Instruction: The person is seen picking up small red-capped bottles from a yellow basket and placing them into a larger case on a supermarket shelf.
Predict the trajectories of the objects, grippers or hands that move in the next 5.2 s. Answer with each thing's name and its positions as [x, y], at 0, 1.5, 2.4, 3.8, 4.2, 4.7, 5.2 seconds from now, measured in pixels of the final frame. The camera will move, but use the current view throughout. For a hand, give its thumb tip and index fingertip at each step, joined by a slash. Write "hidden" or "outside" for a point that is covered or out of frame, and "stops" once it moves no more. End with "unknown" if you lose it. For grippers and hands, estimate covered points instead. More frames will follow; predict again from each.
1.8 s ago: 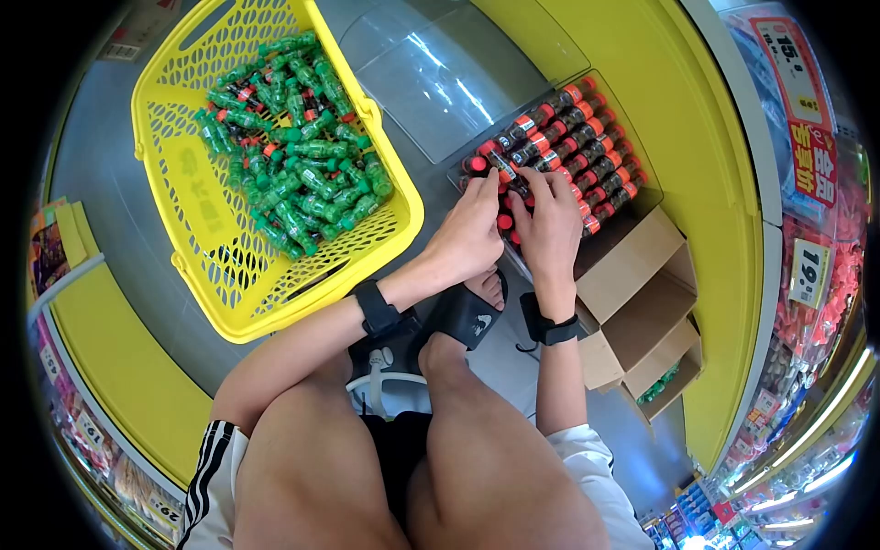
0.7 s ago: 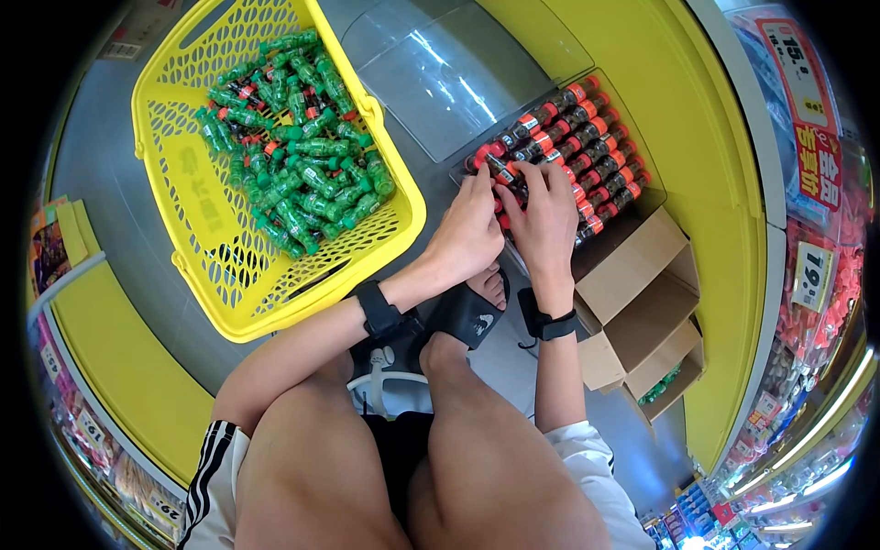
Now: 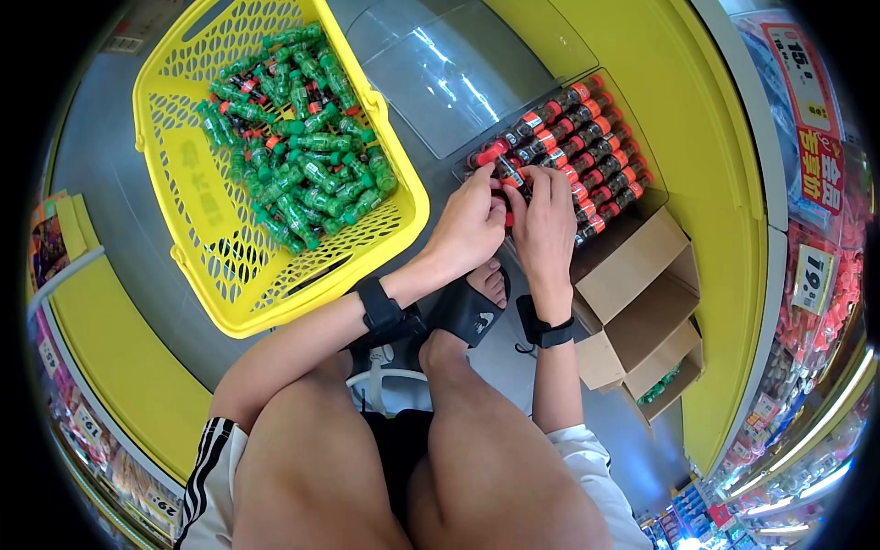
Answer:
small red-capped cola bottle: [506, 170] [572, 97] [578, 104] hidden hidden hidden hidden
left hand: [500, 205]/[493, 159] [577, 124]/[567, 107] [582, 126]/[581, 127] [404, 124]/[402, 115] [248, 125]/[248, 117] [259, 121]/[267, 114] [280, 127]/[289, 120]
right hand: [513, 184]/[531, 166] [582, 74]/[600, 88] [593, 85]/[604, 103] [440, 167]/[445, 146] [275, 144]/[282, 125] [297, 107]/[297, 106] [306, 105]/[300, 107]

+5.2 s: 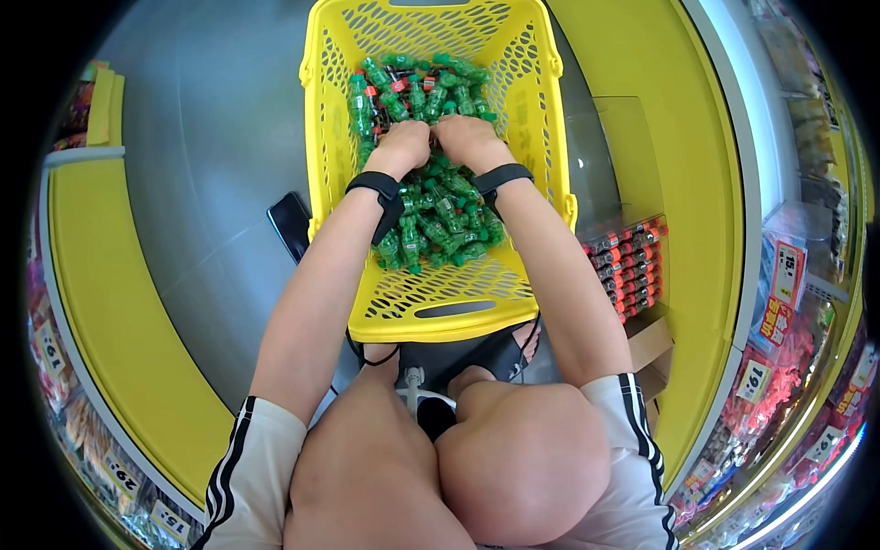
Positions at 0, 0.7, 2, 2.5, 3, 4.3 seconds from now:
small red-capped cola bottle: hidden [435, 129] [447, 131] [523, 178] [621, 258] [657, 270]
left hand: [413, 144]/[419, 140] [433, 141]/[410, 118] [447, 101]/[429, 123] [526, 123]/[513, 126] [642, 233]/[642, 226] [654, 263]/[665, 260]
right hand: [450, 140]/[438, 136] [443, 139]/[427, 125] [445, 145]/[466, 135] [525, 202]/[547, 175] [592, 273]/[632, 234] [649, 256]/[657, 255]

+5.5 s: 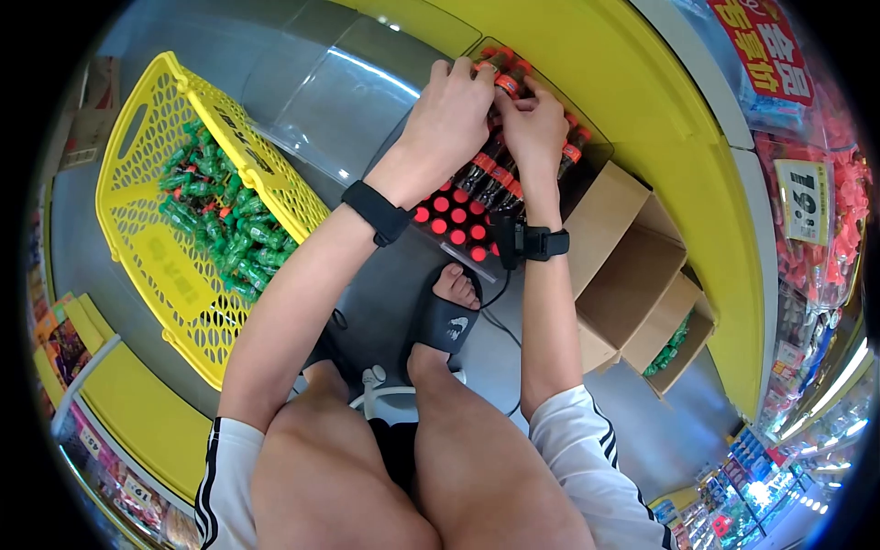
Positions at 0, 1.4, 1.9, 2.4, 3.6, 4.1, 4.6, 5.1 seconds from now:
small red-capped cola bottle: hidden hidden hidden hidden hidden [224, 179] [214, 179] [189, 186]
left hand: [475, 101]/[488, 67] [266, 179]/[264, 152] [215, 226]/[213, 213] [226, 199]/[228, 185] [232, 199]/[231, 192] [236, 183]/[227, 172] [228, 185]/[214, 181] [202, 206]/[191, 197]
right hand: [496, 89]/[527, 78] [268, 179]/[265, 158] [219, 205]/[222, 196] [228, 187]/[231, 181] [235, 185]/[243, 181] [212, 179]/[211, 176] [207, 175]/[196, 155] [185, 199]/[181, 168]

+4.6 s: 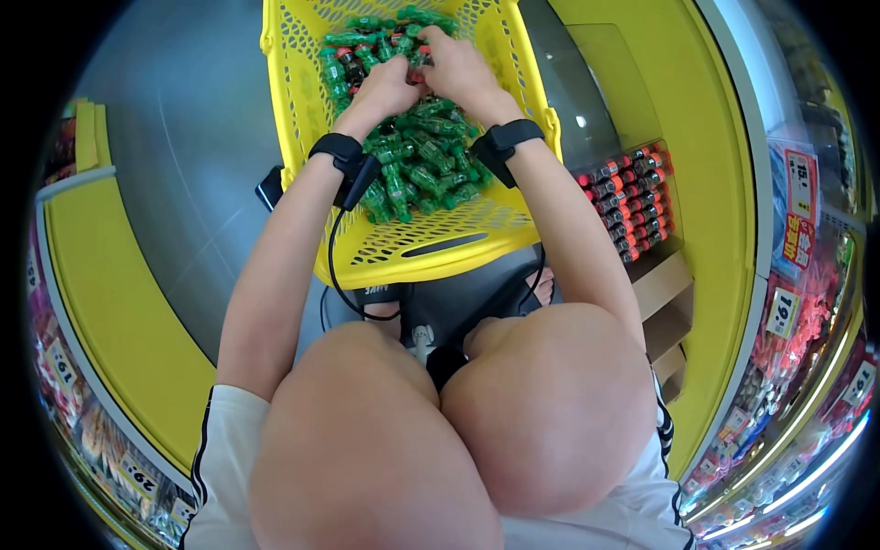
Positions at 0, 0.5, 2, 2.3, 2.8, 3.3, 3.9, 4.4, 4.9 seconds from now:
small red-capped cola bottle: [418, 71] [488, 68] [670, 203] [671, 201] [658, 195] [658, 193] [657, 192] [660, 194] hidden
left hand: [427, 87]/[406, 72] [470, 91]/[465, 75] [643, 208]/[662, 197] [643, 214]/[667, 193] [629, 222]/[656, 196] [627, 223]/[656, 198] [626, 228]/[658, 197] [622, 222]/[642, 204] [632, 184]/[641, 178]
right hand: [423, 64]/[424, 39] [483, 75]/[511, 54] [667, 198]/[670, 186] [670, 197]/[675, 186] [660, 182]/[671, 180] [667, 189]/[673, 188] [666, 189]/[673, 185] [674, 199]/[677, 195] [662, 197]/[658, 187]

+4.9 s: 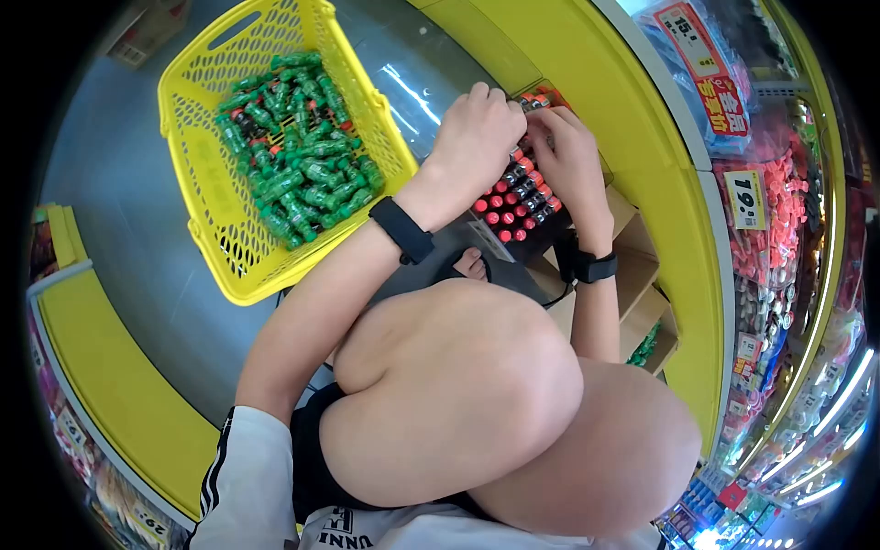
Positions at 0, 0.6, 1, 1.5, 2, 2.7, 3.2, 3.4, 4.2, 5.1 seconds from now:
small red-capped cola bottle: hidden hidden hidden hidden hidden [313, 115] [310, 115] [308, 110] [315, 114] [489, 98]
left hand: [490, 123]/[498, 113] [328, 126]/[332, 108] [285, 131]/[287, 129] [305, 127]/[312, 118] [313, 127]/[322, 113] [308, 126]/[321, 105] [304, 119]/[316, 101] [305, 117]/[315, 100] [313, 108]/[305, 116] [497, 91]/[487, 73]
right hand: [532, 123]/[525, 116] [356, 113]/[341, 101] [319, 131]/[318, 127] [330, 132]/[328, 127] [332, 133]/[331, 129] [320, 127]/[324, 122] [308, 126]/[314, 121] [308, 116]/[310, 108] [314, 131]/[322, 120] [482, 139]/[503, 103]

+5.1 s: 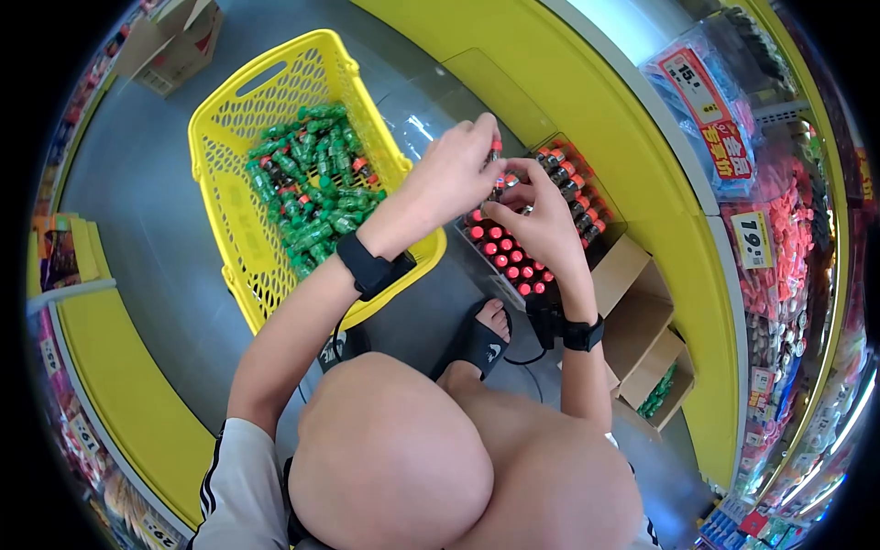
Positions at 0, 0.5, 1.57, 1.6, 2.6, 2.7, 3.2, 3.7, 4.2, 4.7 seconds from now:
small red-capped cola bottle: [495, 165] [574, 207] [577, 201] [577, 201] [578, 199] [578, 200] [577, 199] [578, 199] [574, 201] hidden
left hand: [502, 159]/[492, 140] [563, 206]/[564, 183] [569, 235]/[567, 223] [568, 236]/[567, 223] [561, 235]/[566, 220] [560, 236]/[565, 221] [559, 236]/[565, 217] [560, 237]/[567, 215] [549, 208]/[549, 198] [398, 174]/[396, 165]
right hand: [490, 206]/[509, 167] [563, 223]/[566, 198] [582, 186]/[599, 183] [582, 186]/[599, 182] [580, 197]/[595, 189] [579, 197]/[595, 189] [579, 198]/[595, 191] [582, 198]/[593, 191] [570, 203]/[578, 185] [421, 201]/[417, 167]

